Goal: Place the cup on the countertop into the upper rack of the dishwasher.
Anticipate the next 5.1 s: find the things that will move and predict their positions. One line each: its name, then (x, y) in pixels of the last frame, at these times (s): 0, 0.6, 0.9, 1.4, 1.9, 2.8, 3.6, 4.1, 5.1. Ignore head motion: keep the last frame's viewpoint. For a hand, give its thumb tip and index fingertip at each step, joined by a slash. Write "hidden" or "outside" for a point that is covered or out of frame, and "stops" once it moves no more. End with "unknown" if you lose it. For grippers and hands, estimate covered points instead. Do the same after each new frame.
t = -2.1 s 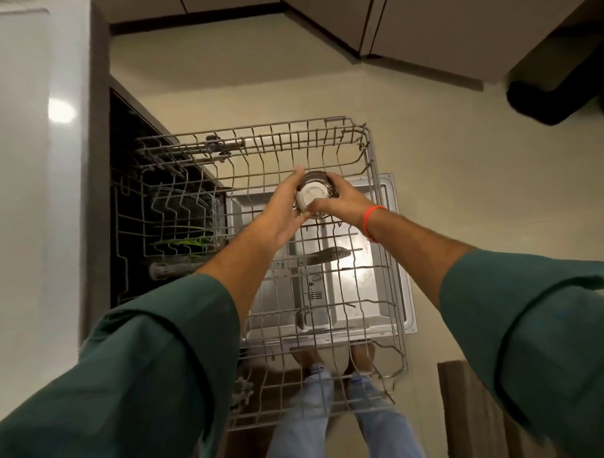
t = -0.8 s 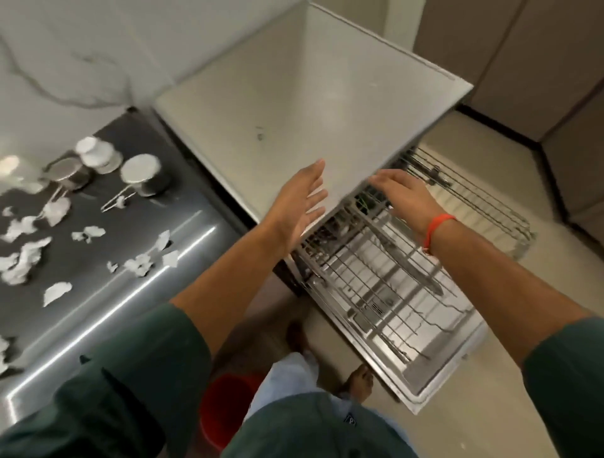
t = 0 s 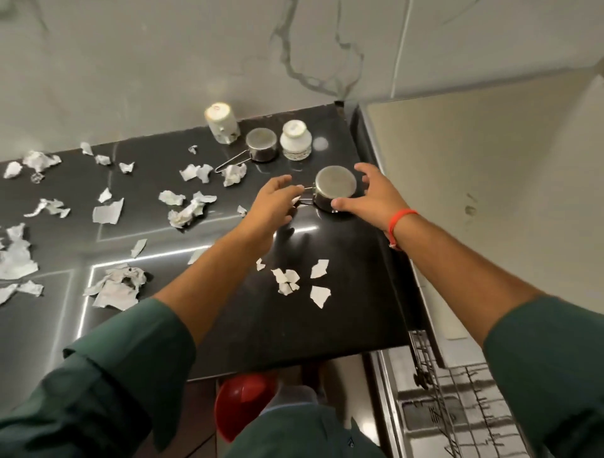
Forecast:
larger steel measuring cup: (334, 188) (353, 180) (457, 222) outside outside outside hidden hidden hidden
left hand: (304, 189)/(296, 178) (306, 187)/(303, 174) (372, 202)/(370, 189) outside outside (574, 426)/(579, 423) outside (388, 309)/(367, 277) (258, 160)/(240, 122)
right hand: (331, 205)/(354, 167) (337, 201)/(365, 166) (421, 239)/(458, 195) outside outside outside/(597, 456) outside (468, 312)/(469, 284) (254, 179)/(260, 165)

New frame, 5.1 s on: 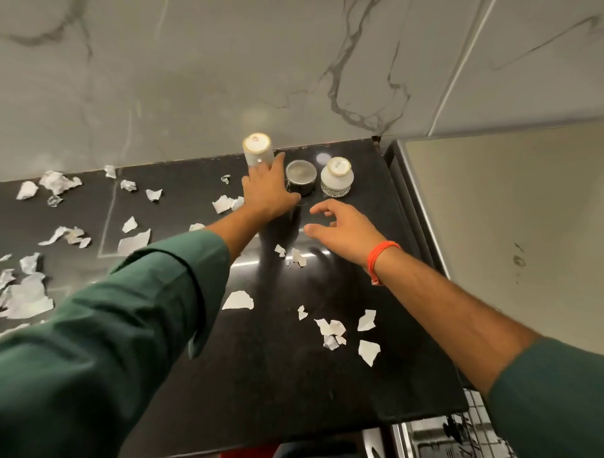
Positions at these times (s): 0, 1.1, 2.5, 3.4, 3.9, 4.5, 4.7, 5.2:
smaller steel measuring cup: (300, 177) (318, 187) outside outside outside outside outside (542, 457)
left hand: (299, 197)/(281, 155) (313, 210)/(319, 162) outside outside/(548, 435) outside/(538, 432) outside/(526, 445) outside/(522, 440) outside/(512, 425)
right hand: (307, 225)/(310, 208) (344, 237)/(357, 202) outside outside outside outside outside outside

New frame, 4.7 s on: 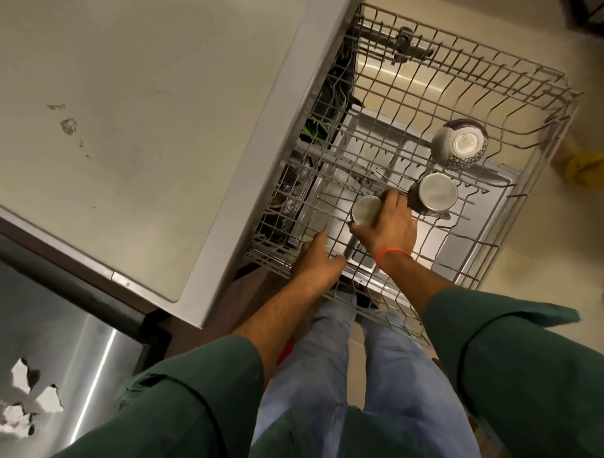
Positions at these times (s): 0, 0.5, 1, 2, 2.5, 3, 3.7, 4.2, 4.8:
white footed teacup: outside outside outside outside outside outside outside (200, 186) (391, 271)
left hand: (343, 258)/(328, 226) (329, 254)/(315, 224) (310, 258)/(281, 237) outside outside outside outside (163, 219)/(165, 168) (376, 294)/(373, 272)
right hand: (351, 225)/(385, 198) (348, 233)/(376, 194) (323, 224)/(341, 183) outside outside outside outside (186, 242)/(199, 132) (387, 291)/(392, 251)

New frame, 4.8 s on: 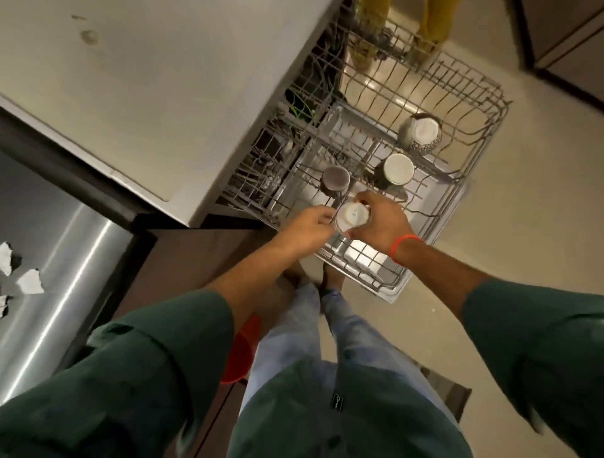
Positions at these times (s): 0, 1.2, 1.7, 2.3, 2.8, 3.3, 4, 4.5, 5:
white footed teacup: (352, 217) (356, 249) stops
tall white mug with gold trim: outside outside outside outside outside outside outside (200, 98) (313, 153)
left hand: (337, 229)/(338, 217) (321, 229)/(316, 203) (38, 291)/(17, 254) outside outside outside outside (195, 141)/(144, 61) (329, 180)/(311, 130)
right hand: (347, 236)/(355, 205) (330, 211)/(334, 190) (127, 214)/(111, 177) outside outside outside outside (185, 154)/(189, 62) (322, 182)/(331, 136)

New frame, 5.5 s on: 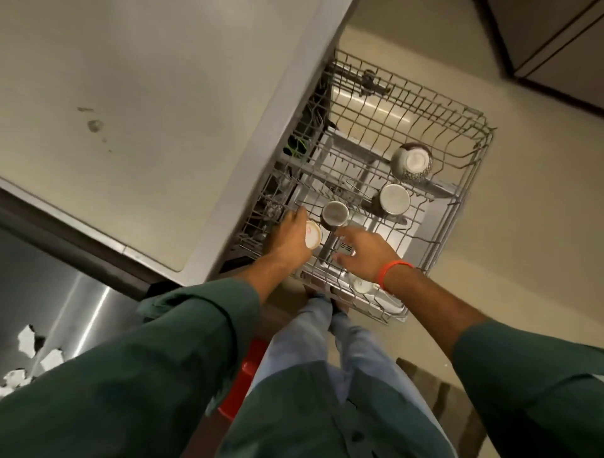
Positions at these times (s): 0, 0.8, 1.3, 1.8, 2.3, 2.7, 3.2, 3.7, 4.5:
tall white mug with gold trim: (310, 234) (302, 244) stops
grey wire upper dishwasher rack: (359, 184) (359, 184) (359, 184) (359, 184) (359, 184) (359, 184) (359, 184) (359, 184) (333, 181)
left hand: (310, 254)/(305, 216) (299, 261)/(298, 224) (307, 252)/(300, 221) (363, 275)/(336, 254) (393, 309)/(367, 296) (404, 300)/(376, 297) (466, 283)/(435, 287) (466, 284)/(445, 287) (436, 285)/(431, 284)
right hand: (337, 255)/(337, 232) (327, 260)/(328, 241) (352, 264)/(354, 240) (410, 271)/(406, 246) (441, 266)/(429, 241) (454, 241)/(437, 220) (499, 205)/(474, 190) (508, 206)/(481, 190) (473, 195)/(460, 164)

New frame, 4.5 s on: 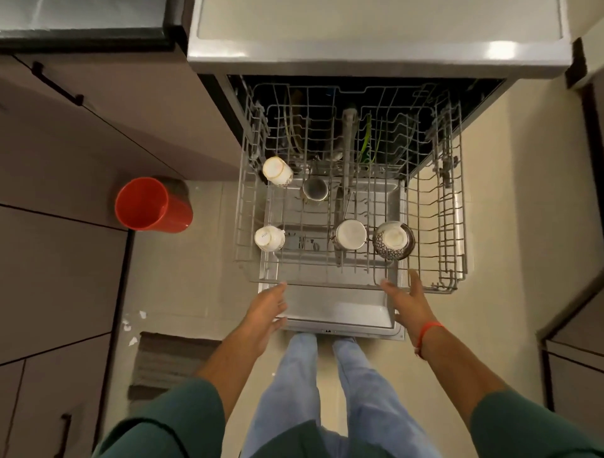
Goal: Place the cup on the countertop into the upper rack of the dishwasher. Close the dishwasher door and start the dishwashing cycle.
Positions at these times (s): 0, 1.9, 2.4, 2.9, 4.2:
grey wire upper dishwasher rack: (349, 189) (348, 111) (346, 104) (345, 98) hidden
left hand: (285, 285)/(286, 289) (302, 115)/(318, 130) unknown

